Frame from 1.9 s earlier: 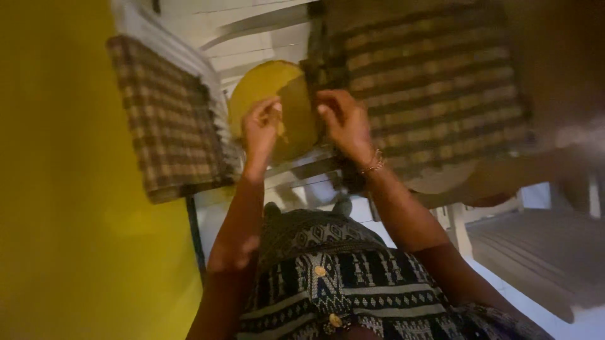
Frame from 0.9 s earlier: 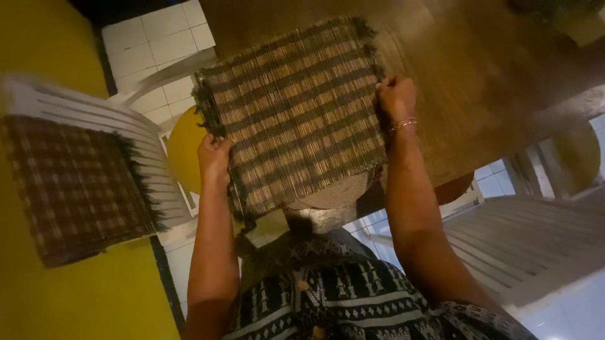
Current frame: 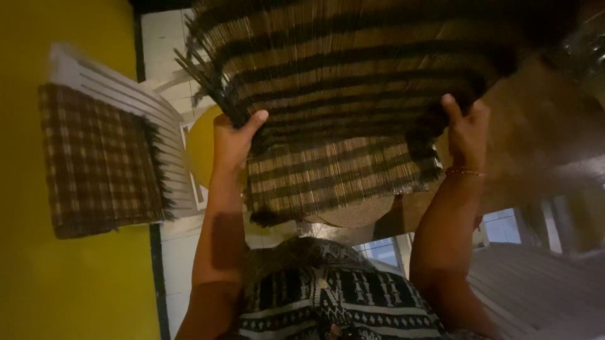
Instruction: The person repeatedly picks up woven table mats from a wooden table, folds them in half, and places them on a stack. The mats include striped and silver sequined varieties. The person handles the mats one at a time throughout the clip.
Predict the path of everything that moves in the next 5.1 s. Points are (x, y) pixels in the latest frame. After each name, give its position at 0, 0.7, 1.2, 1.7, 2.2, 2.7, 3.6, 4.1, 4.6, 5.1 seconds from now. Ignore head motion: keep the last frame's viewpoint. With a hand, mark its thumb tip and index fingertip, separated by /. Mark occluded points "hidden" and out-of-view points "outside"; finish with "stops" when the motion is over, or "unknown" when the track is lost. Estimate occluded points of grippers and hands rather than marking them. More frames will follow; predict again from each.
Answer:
striped woven mat with frayed fringe: (350, 61) (211, 113) (166, 128) (181, 135) (150, 151) stops
striped woven mat: (340, 175) (340, 175) (340, 175) (340, 175) (340, 175) (405, 108) (396, 122) (382, 130) (443, 78) (381, 79)
left hand: (261, 116)/(254, 112) (137, 126)/(130, 127) (92, 141)/(88, 142) (168, 134)/(156, 129) (279, 145)/(278, 135) (296, 143)/(278, 129) (286, 134)/(279, 129) (299, 139)/(288, 116) (259, 103)/(232, 67) (271, 106)/(266, 103)
right hand: (448, 100)/(447, 99) (329, 95)/(347, 85) (261, 130)/(261, 126) (259, 153)/(265, 139) (290, 133)/(292, 116) (402, 118)/(410, 108) (445, 110)/(449, 108) (440, 108)/(445, 106) (561, 59)/(571, 54) (473, 100)/(479, 113)

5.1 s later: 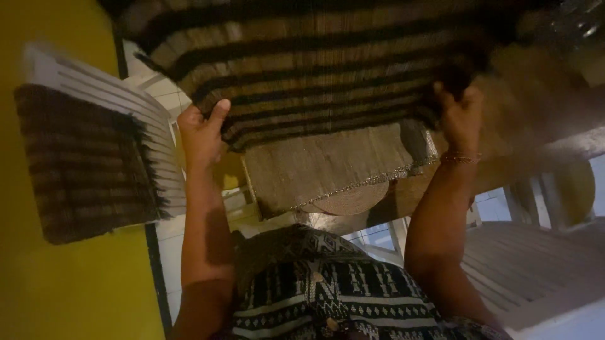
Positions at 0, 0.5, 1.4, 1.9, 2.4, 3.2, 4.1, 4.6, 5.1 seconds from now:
striped woven mat: (321, 66) (237, 98) (137, 156) (137, 156) (137, 156) (137, 156) (137, 156) hidden hidden
silver sequined mat: (336, 168) (336, 168) (336, 168) (336, 168) (388, 111) (368, 119) (244, 129) (138, 145) (139, 154)
left hand: (225, 102)/(220, 98) (167, 117)/(159, 116) (128, 150)/(104, 138) (240, 135)/(237, 126) (282, 144)/(266, 134) (262, 142)/(253, 135) (161, 145)/(157, 136) (48, 141)/(48, 130) (162, 136)/(152, 126)
right hand: (440, 84)/(446, 97) (363, 86)/(367, 86) (279, 153)/(277, 138) (265, 150)/(266, 118) (364, 122)/(373, 106) (431, 103)/(437, 101) (378, 90)/(381, 81) (275, 110)/(267, 105) (264, 142)/(256, 121)

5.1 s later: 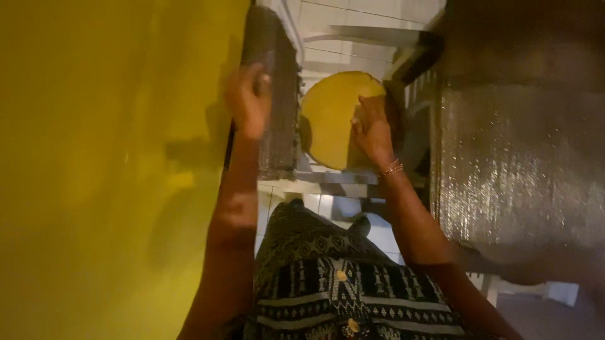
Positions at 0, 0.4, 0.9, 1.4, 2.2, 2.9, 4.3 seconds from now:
silver sequined mat: (525, 170) (525, 170) (491, 140) (452, 132) (457, 137) (489, 144) (337, 112)
left hand: (264, 82)/(260, 69) (370, 120)/(371, 109) (390, 132)/(376, 113) (366, 125)/(351, 111) (386, 126)/(375, 97) (402, 132)/(367, 105) (210, 72)/(214, 64)
right hand: (357, 123)/(359, 98) (385, 128)/(394, 101) (483, 147)/(495, 133) (526, 132)/(531, 129) (525, 134)/(532, 133) (560, 143)/(568, 130) (440, 104)/(446, 114)

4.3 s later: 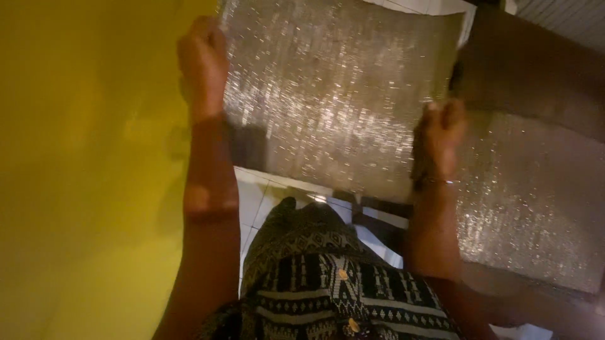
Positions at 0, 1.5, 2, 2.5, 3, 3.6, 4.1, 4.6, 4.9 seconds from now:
silver sequined mat: (336, 94) (238, 71) (238, 71) (238, 71) (238, 71) (238, 71) hidden hidden hidden
silver sequined mat: (529, 198) (529, 198) (530, 158) (511, 155) (563, 164) (591, 122) (417, 91) (304, 84) (314, 77)
left hand: (213, 34)/(218, 25) (372, 133)/(369, 118) (356, 117)/(347, 101) (359, 117)/(355, 102) (361, 123)/(363, 116) (373, 109)/(373, 106) (259, 63)/(262, 52) (185, 40)/(183, 32) (253, 66)/(244, 50)
right hand: (434, 109)/(439, 119) (448, 142)/(454, 133) (510, 162)/(517, 159) (507, 159)/(507, 159) (551, 162)/(557, 157) (590, 164)/(594, 161) (499, 117)/(500, 115) (376, 118)/(379, 117) (366, 127)/(377, 107)

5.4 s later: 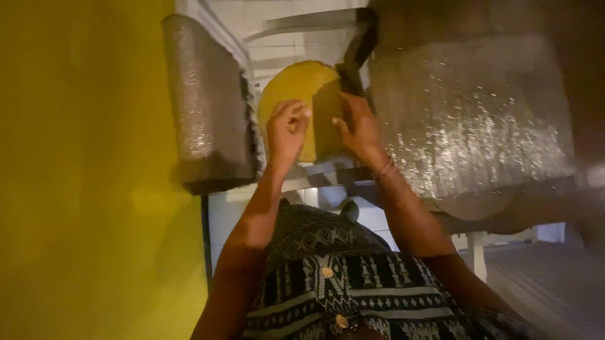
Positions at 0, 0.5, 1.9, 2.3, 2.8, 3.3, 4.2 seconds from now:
silver sequined mat: (471, 118) (456, 103) (415, 107) (506, 60) (438, 59) (296, 98) (231, 121)
left hand: (308, 112)/(305, 103) (340, 117)/(320, 106) (312, 120)/(299, 99) (312, 84)/(295, 60) (282, 84)/(276, 76) (195, 106)/(187, 95) (245, 104)/(242, 98)
right hand: (334, 122)/(341, 95) (414, 114)/(420, 99) (478, 90)/(487, 79) outside (548, 72)/(550, 69) (421, 82)/(431, 95) (318, 125)/(324, 99)

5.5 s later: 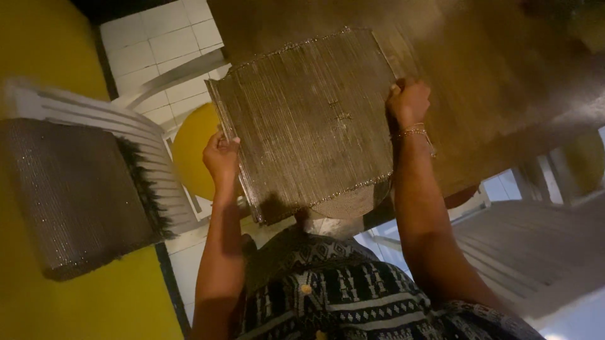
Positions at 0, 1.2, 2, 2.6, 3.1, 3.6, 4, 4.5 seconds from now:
silver sequined mat: (312, 123) (274, 124) (202, 133) (109, 160) (66, 178) stops
silver sequined mat: hidden hidden (283, 131) (283, 131) (283, 131) (283, 131) (283, 131) (312, 121)
left hand: (237, 142)/(223, 132) (200, 125)/(196, 123) (143, 141)/(141, 136) (72, 183)/(70, 180) (89, 173)/(68, 165) (175, 141)/(172, 136) (250, 147)/(238, 134) (247, 144)/(236, 138)
right hand: (393, 88)/(402, 83) (407, 68)/(409, 62) (386, 64)/(396, 70) (268, 99)/(268, 97) (246, 139)/(244, 116) (235, 144)/(232, 116) (293, 126)/(290, 106) (386, 89)/(391, 86)

